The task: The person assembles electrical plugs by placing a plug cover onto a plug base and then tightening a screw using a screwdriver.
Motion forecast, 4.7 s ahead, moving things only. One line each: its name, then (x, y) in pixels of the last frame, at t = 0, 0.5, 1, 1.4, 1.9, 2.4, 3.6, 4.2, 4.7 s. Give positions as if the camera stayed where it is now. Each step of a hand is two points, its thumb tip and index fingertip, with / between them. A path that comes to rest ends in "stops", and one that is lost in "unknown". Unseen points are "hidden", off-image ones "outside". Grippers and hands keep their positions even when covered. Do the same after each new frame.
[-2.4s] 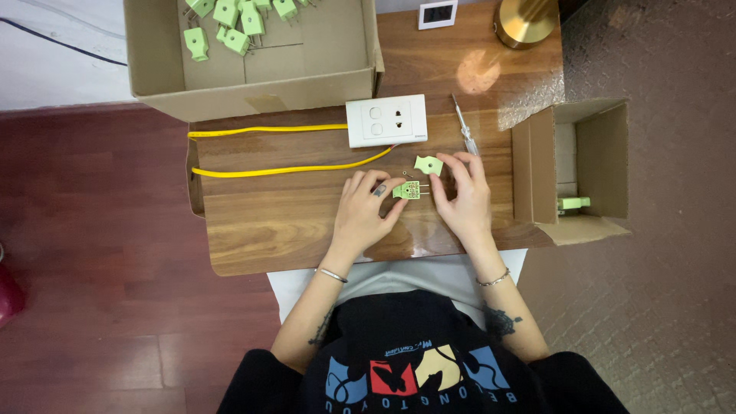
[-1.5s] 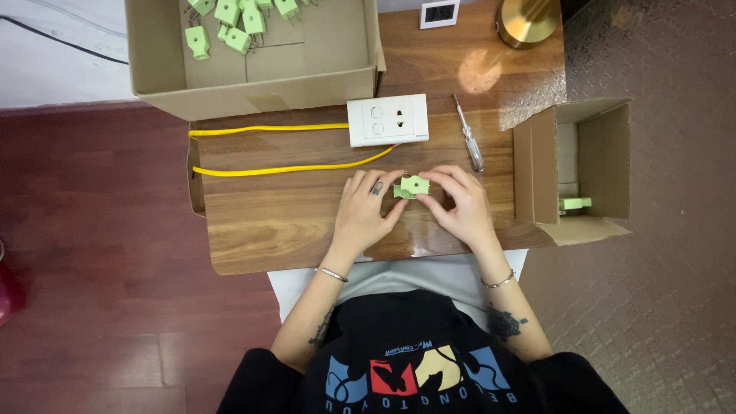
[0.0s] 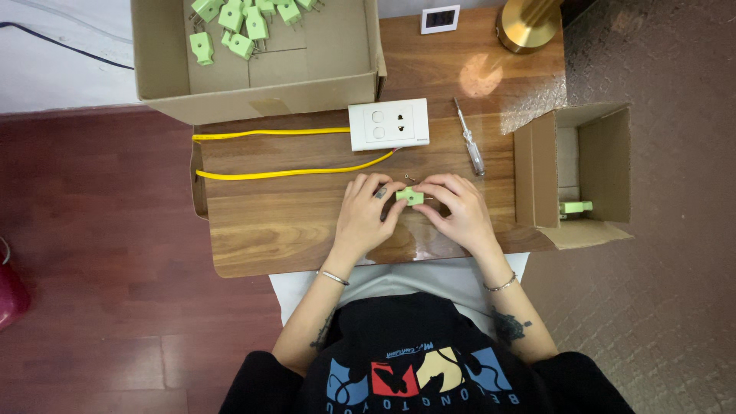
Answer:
left hand: (404, 204)/(403, 189) (405, 201)/(403, 193) (400, 204)/(402, 193) (411, 205)/(405, 179) (390, 191)/(390, 188) (391, 191)/(391, 188) (410, 198)/(409, 192) (409, 204)/(408, 197) (404, 207)/(408, 193)

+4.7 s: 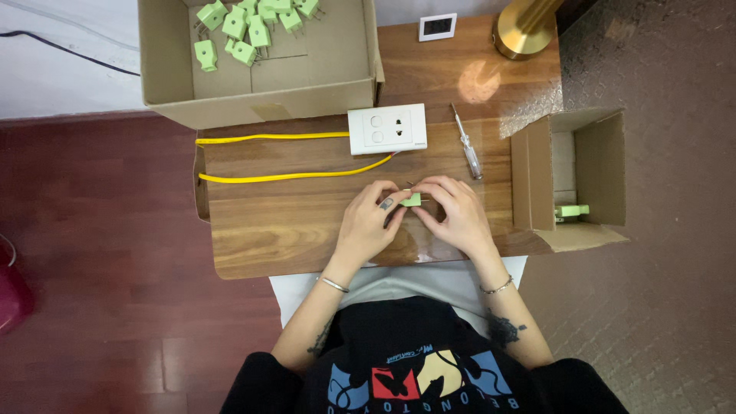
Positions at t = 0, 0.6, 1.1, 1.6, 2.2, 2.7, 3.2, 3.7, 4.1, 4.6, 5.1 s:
green plug base with metal prongs: (412, 201) (408, 200) (397, 173) (400, 173) (404, 179) (407, 182) (406, 181) (406, 183) (407, 180) stops
green plug cover: (412, 199) (408, 198) (397, 172) (401, 173) (406, 179) (408, 183) (407, 182) (407, 183) (409, 180) stops
clear-handled screwdriver: (465, 140) (465, 140) (465, 140) (465, 140) (465, 140) (465, 140) (465, 140) (465, 140) (466, 141) (467, 159) (451, 189)
left hand: (403, 210)/(407, 197) (401, 210)/(407, 196) (395, 183)/(395, 172) (400, 185)/(397, 173) (406, 193)/(405, 176) (407, 200)/(408, 182) (406, 196)/(406, 181) (404, 193)/(403, 179) (405, 190)/(404, 179) stops
right hand: (416, 209)/(413, 191) (420, 205)/(420, 184) (426, 195)/(425, 190) (414, 187)/(415, 182) (412, 188)/(414, 188) (410, 188)/(417, 188) (413, 185)/(418, 186) (445, 175)/(441, 169) (461, 163)/(477, 151) (470, 171)/(479, 166) (459, 203)/(463, 195)

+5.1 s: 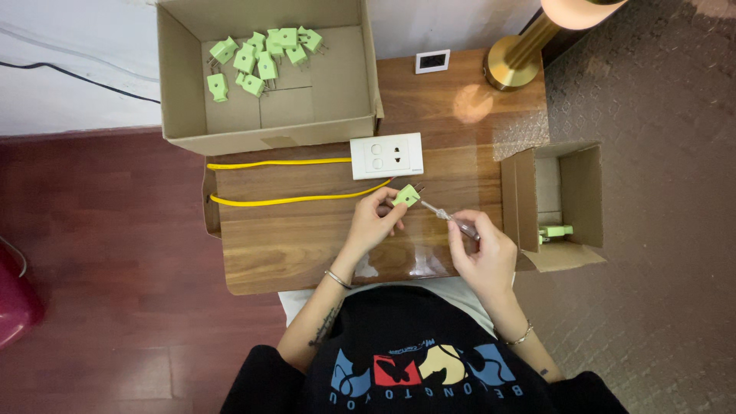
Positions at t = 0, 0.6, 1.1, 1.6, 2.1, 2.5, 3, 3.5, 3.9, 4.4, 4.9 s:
clear-handled screwdriver: (445, 215) (435, 216) stops
right hand: (453, 228)/(455, 220) (445, 223)/(445, 219) (439, 223)/(441, 213) (437, 221)/(447, 204) (441, 226)/(440, 207) (436, 226)/(442, 213) (440, 219)/(442, 207) (439, 221)/(443, 217) (436, 229)/(442, 221) (436, 224)/(451, 222) (442, 226)/(443, 214)

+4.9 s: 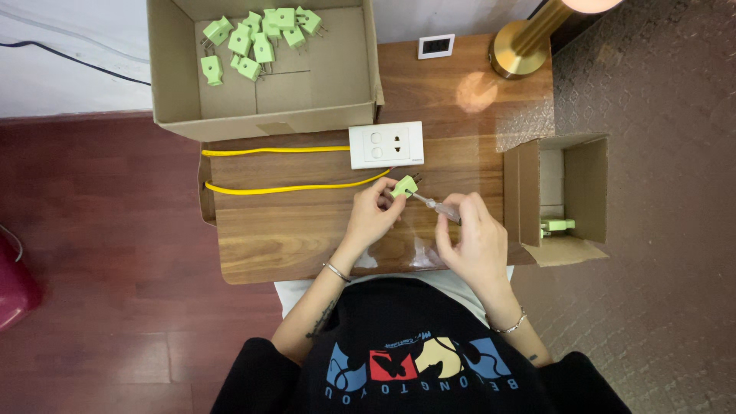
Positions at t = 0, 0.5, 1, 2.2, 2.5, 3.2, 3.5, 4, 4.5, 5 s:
clear-handled screwdriver: (432, 204) (431, 207) (428, 206) (431, 205) (431, 207) (427, 207) (426, 206) (430, 209) (457, 195) (459, 173)
right hand: (442, 219)/(444, 206) (434, 217)/(439, 209) (432, 218)/(434, 216) (439, 217)/(443, 206) (436, 219)/(439, 210) (428, 214)/(436, 212) (427, 213)/(438, 215) (434, 215)/(441, 216) (463, 206)/(468, 202) (460, 183)/(468, 185)

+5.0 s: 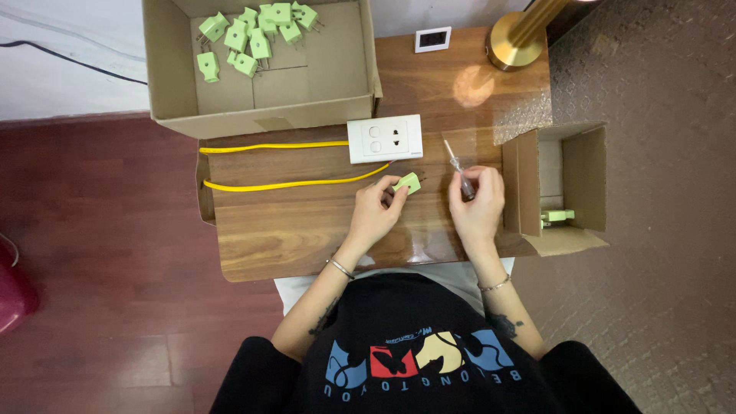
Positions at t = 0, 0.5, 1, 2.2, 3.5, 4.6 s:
green plug base with metal prongs: (407, 184) (406, 188) (453, 194) hidden hidden hidden
green plug cover: (407, 184) (408, 188) (454, 194) hidden hidden hidden
left hand: (403, 190)/(404, 184) (404, 193)/(404, 187) (452, 204)/(452, 189) (548, 214)/(548, 213) (252, 24)/(253, 8) (236, 30)/(232, 13)
right hand: (459, 176)/(467, 178) (451, 176)/(462, 166) (471, 174)/(472, 166) stops

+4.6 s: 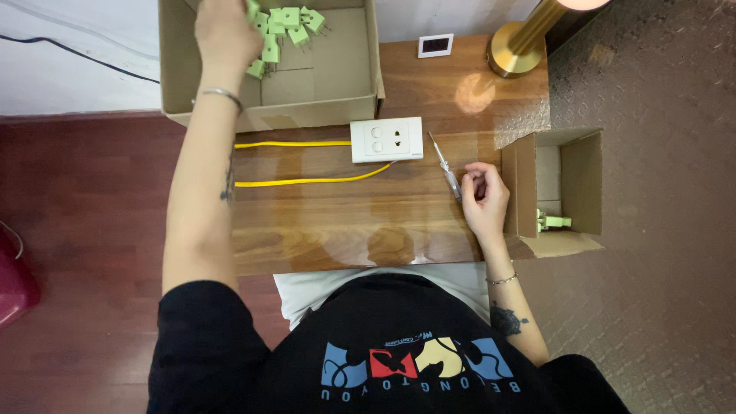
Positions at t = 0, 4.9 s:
green two-prong plug: (252, 10) (405, 194)

